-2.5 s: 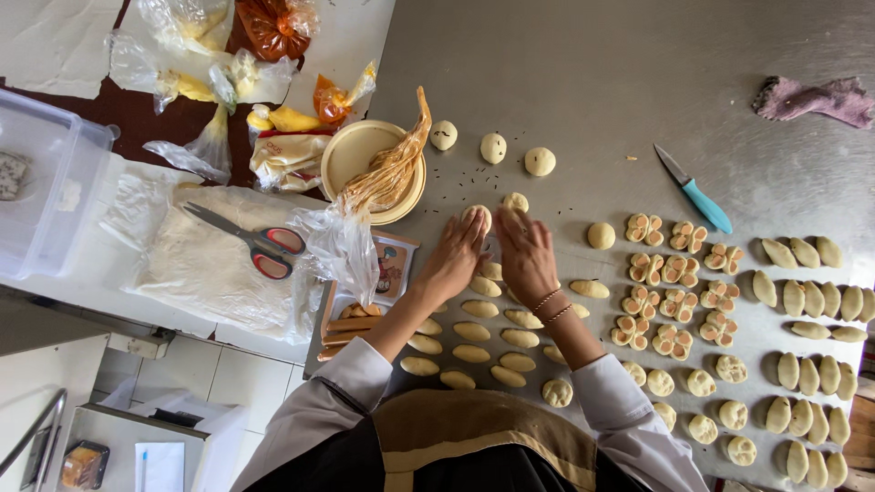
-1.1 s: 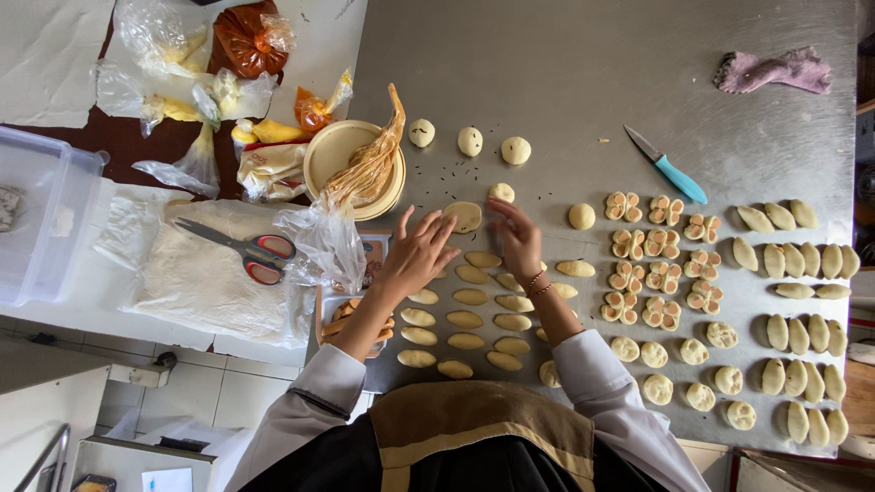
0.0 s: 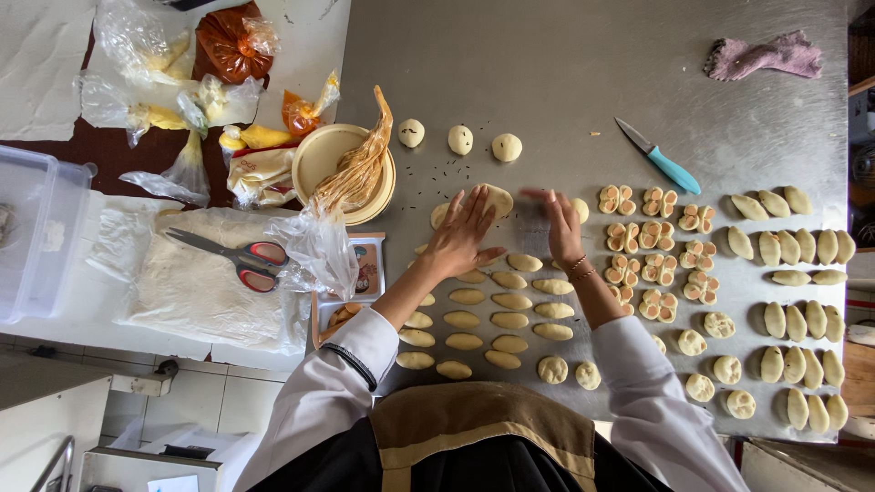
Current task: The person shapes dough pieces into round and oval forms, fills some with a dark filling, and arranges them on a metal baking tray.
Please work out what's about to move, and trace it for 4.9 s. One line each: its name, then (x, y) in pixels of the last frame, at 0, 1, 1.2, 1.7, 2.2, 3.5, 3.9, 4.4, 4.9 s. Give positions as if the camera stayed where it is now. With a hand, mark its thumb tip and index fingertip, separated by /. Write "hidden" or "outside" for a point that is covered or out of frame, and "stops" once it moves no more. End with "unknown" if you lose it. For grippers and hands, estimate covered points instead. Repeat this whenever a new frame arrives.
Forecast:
round dough piece: (578, 210) (569, 209) (565, 215) (548, 220) (541, 220) (544, 226) (546, 223) (526, 223) (526, 223)
left hand: (505, 252)/(489, 206) (494, 229)/(480, 198) (484, 204)/(474, 180) (534, 245)/(534, 209) (546, 263)/(548, 223) (542, 272)/(542, 214) (441, 264)/(436, 233) (212, 293)/(191, 283) (180, 239)/(177, 234)
right hand: (550, 187)/(525, 189) (555, 215)/(571, 198) (559, 217)/(568, 205) (566, 233)/(565, 224) (561, 253)/(552, 234) (592, 221)/(574, 200) (526, 264)/(532, 222) (510, 277)/(516, 233) (528, 261)/(536, 222)

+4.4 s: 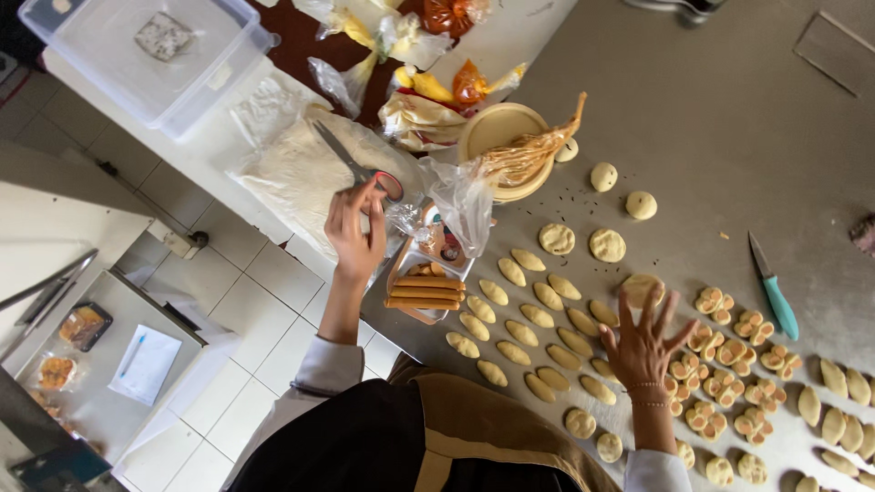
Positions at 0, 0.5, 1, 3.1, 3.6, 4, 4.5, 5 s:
piping bag of pale cream filling: outside outside outside outside (472, 10) (677, 71) (752, 203) (761, 232)
clear plastic bag: hidden hidden hidden hidden hidden (751, 33) (742, 298) (743, 320)
left hand: (375, 201)/(373, 183) (356, 146)/(358, 141) (367, 98)/(367, 89) outside unknown
right hand: (600, 325)/(625, 288) (621, 319)/(643, 289) (643, 311)/(677, 292) (661, 279)/(693, 268) (675, 253)/(721, 231) (682, 92)/(788, 35) outside outside

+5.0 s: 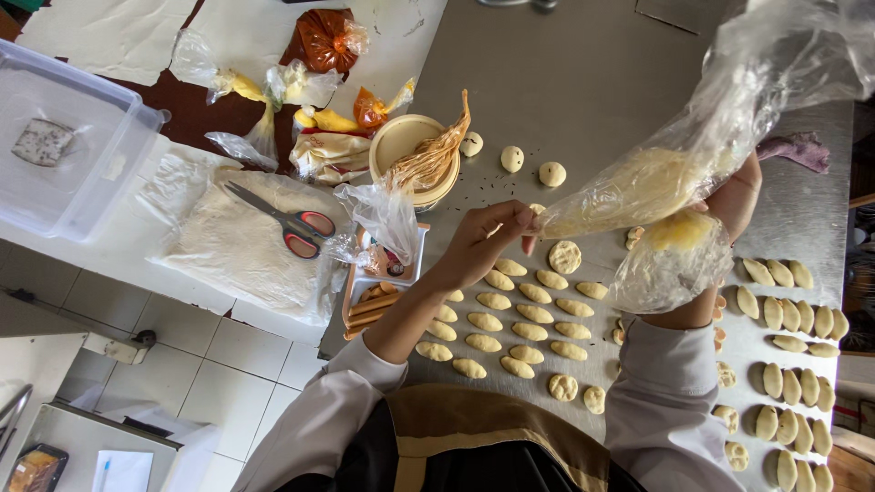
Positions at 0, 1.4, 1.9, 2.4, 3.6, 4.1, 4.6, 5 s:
piping bag of pale cream filling: (656, 180) (563, 183) (526, 177) (529, 177) (594, 175) (599, 180) (634, 188) (652, 220)
clear plastic bag: (670, 260) (538, 308) stops
left hand: (524, 217)/(535, 237) (564, 192)/(560, 206) (523, 188)/(512, 205) (525, 187)/(517, 196) (582, 187)/(573, 203) (586, 196)/(576, 203) (609, 206)/(602, 219) (635, 240)/(630, 245)
right hand: (738, 140)/(721, 122) (535, 146)/(537, 122) (510, 149)/(513, 119) (516, 149)/(521, 115) (591, 146)/(602, 113) (596, 154)/(608, 123) (641, 159)/(657, 131) (665, 195)/(684, 167)

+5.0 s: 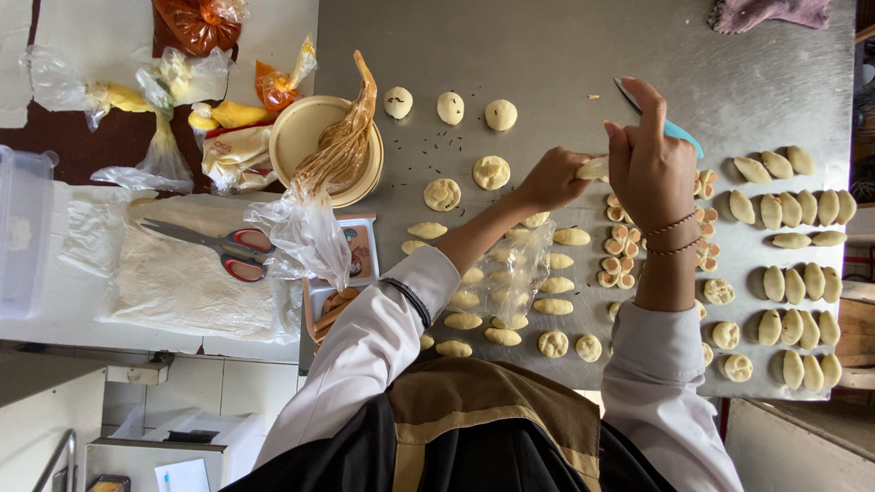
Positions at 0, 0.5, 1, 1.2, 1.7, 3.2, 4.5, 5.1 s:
piping bag of pale cream filling: (595, 168) (605, 177) (605, 172) (594, 151) (529, 130) (472, 149) (552, 242) (505, 246)
clear plastic bag: (509, 271) (509, 271) (509, 271) (509, 271) (509, 271) (509, 271) (498, 216) (431, 163)
left hand: (597, 168)/(592, 173) (597, 179)/(619, 168) (597, 174)/(597, 178) (581, 152)/(599, 154) (535, 129)/(538, 134) (482, 150)/(476, 161) (464, 231)/(482, 212) (289, 182)/(323, 198)
right hand: (613, 123)/(629, 85) (624, 130)/(641, 95) (626, 125)/(644, 89) (622, 106)/(644, 71) (532, 86)/(543, 44) (465, 112)/(470, 69) (574, 252)/(577, 235) (556, 187)/(559, 152)

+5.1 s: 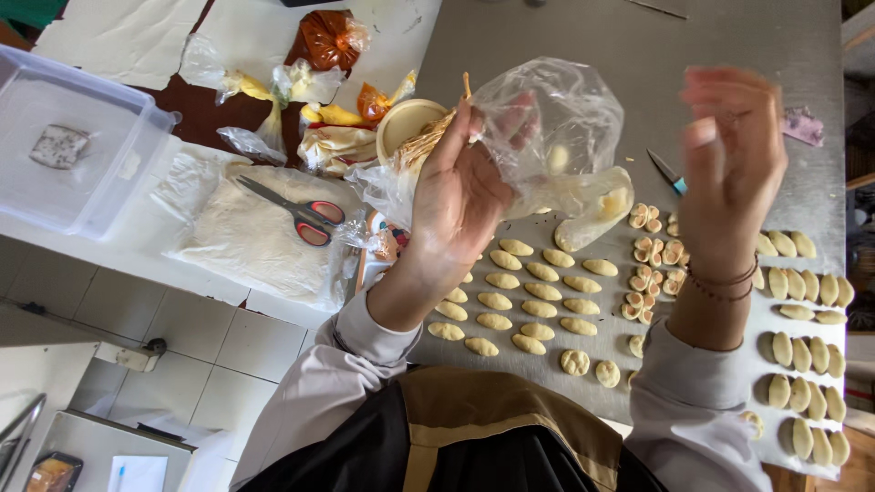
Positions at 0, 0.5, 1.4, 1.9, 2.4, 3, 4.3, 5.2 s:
piping bag of pale cream filling: (591, 205) (623, 142) outside (235, 113) (286, 98) stops
clear plastic bag: (550, 126) (555, 86) (538, 62) (215, 77) (308, 62) stops
left hand: (459, 108)/(481, 122) (475, 83)/(497, 96) (531, 93)/(518, 35) (173, 14)/outside (505, 222)/(508, 205) (483, 211)/(478, 208) (487, 212)/(487, 207) (483, 186)/(497, 187)
right hand: (658, 131)/(656, 117) (599, 170)/(571, 144) (589, 17)/(590, 49) (630, 123)/(625, 111) (520, 210)/(519, 207) (512, 209)/(513, 206) (495, 222)/(499, 216) (514, 209)/(537, 171)

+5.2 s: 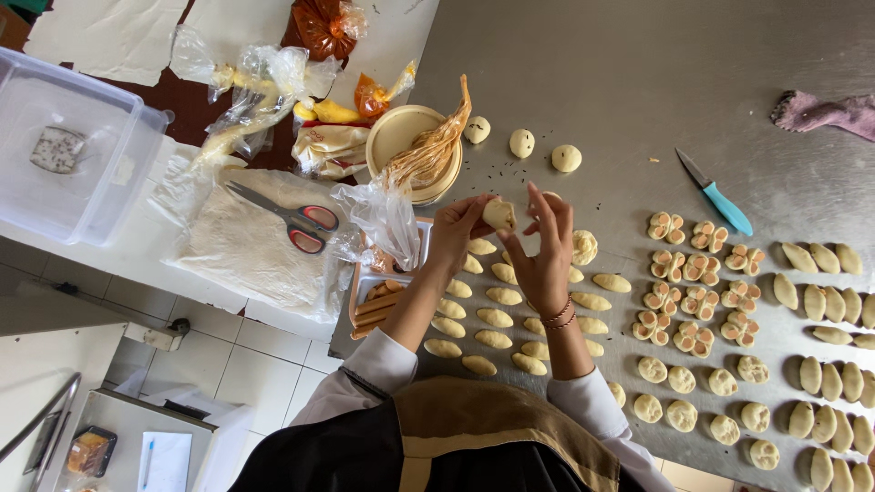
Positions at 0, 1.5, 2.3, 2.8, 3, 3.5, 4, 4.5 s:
round dough piece: (499, 215) (513, 249) (516, 252) (511, 250) (510, 253) (513, 271) (518, 272) (523, 279)
left hand: (479, 198)/(495, 199) (502, 227)/(515, 229) (499, 242)/(520, 217) (491, 245)/(507, 208) (494, 246)/(504, 221) (497, 259)/(508, 240) (503, 270)/(514, 241) (512, 287)/(500, 259)
right hand: (504, 233)/(530, 195) (525, 251)/(531, 240) (518, 253)/(530, 229) (516, 247)/(531, 244) (512, 254)/(530, 248) (510, 263)/(533, 249) (516, 263)/(527, 253) (514, 280)/(526, 263)

